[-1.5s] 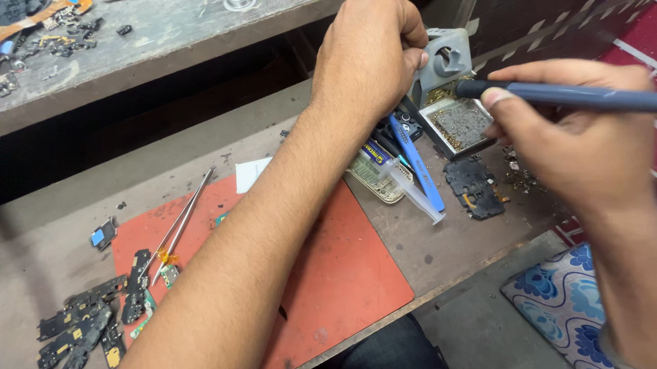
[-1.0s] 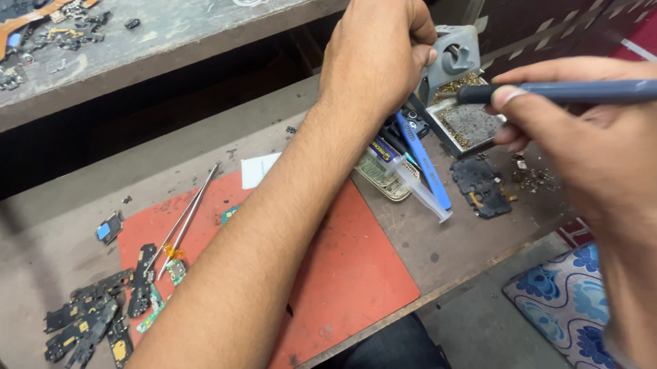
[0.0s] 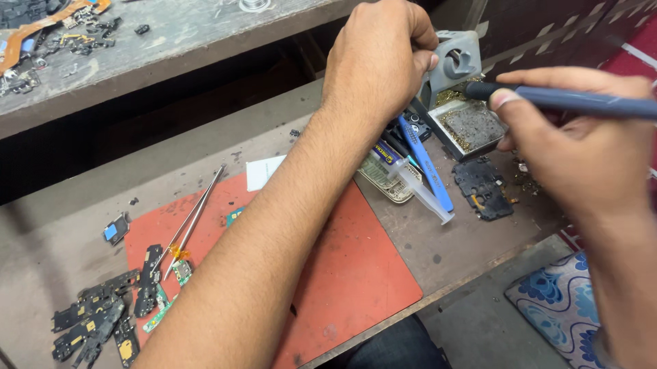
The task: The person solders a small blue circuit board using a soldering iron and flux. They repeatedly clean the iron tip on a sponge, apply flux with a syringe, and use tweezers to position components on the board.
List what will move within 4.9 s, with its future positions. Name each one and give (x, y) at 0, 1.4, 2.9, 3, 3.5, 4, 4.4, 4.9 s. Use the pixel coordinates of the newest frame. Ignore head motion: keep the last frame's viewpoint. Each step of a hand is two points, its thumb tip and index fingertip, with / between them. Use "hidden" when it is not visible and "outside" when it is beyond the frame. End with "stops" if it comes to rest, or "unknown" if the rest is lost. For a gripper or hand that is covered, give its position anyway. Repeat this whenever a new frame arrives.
blue soldering iron with black grip: (534, 96) (542, 152) (523, 94) (515, 99) (527, 92) (529, 102) (540, 98) (535, 92)
left hand: (437, 53)/(432, 42) (297, 110)/(306, 89) (417, 53)/(424, 42) (421, 52)/(424, 37) stops
right hand: (498, 87)/(499, 73) (549, 151)/(517, 155) (488, 95)/(487, 72) (482, 97)/(486, 72) (487, 88)/(480, 74) (493, 97)/(499, 78) (506, 99)/(500, 89) (502, 93)/(496, 78)

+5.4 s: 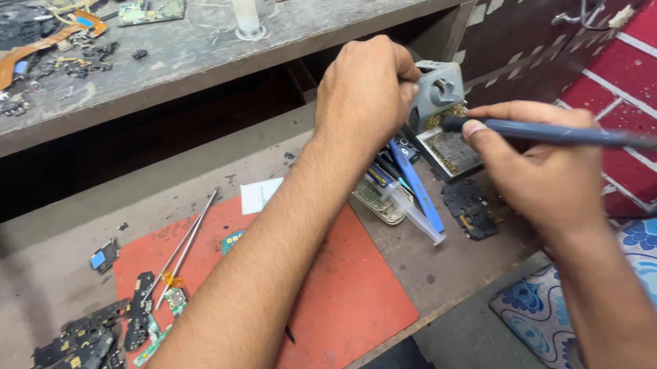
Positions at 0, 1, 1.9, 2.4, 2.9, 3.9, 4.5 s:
blue soldering iron with black grip: (503, 129) (493, 128) (485, 127) (491, 132) (590, 152) (399, 223) (397, 228)
left hand: (412, 86)/(415, 71) (402, 90)/(410, 81) (406, 92)/(412, 81) (408, 93)/(411, 83) (408, 90)/(410, 81) (213, 236)/(224, 213) (241, 284)/(237, 243)
right hand: (471, 123)/(473, 110) (467, 125)/(469, 109) (458, 121)/(461, 104) (460, 129)/(460, 114) (600, 144)/(569, 158) (361, 230)/(356, 211) (362, 244)/(360, 220)

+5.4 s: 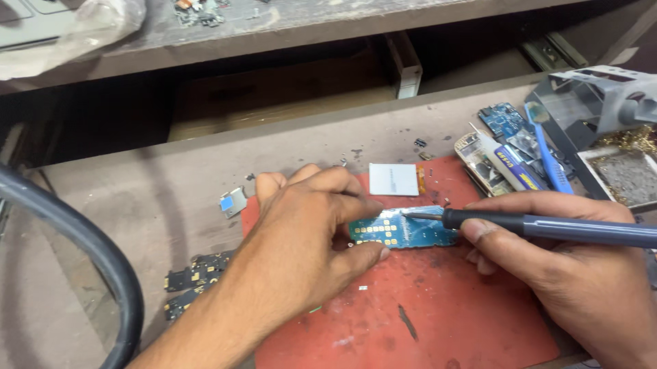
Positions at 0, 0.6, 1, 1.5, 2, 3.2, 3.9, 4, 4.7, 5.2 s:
right hand: (474, 226)/(473, 209) (470, 225)/(463, 209) (472, 225)/(464, 209) (474, 228)/(472, 214) (474, 230)/(470, 216) (477, 229)/(475, 217) (474, 229)/(473, 218) stops

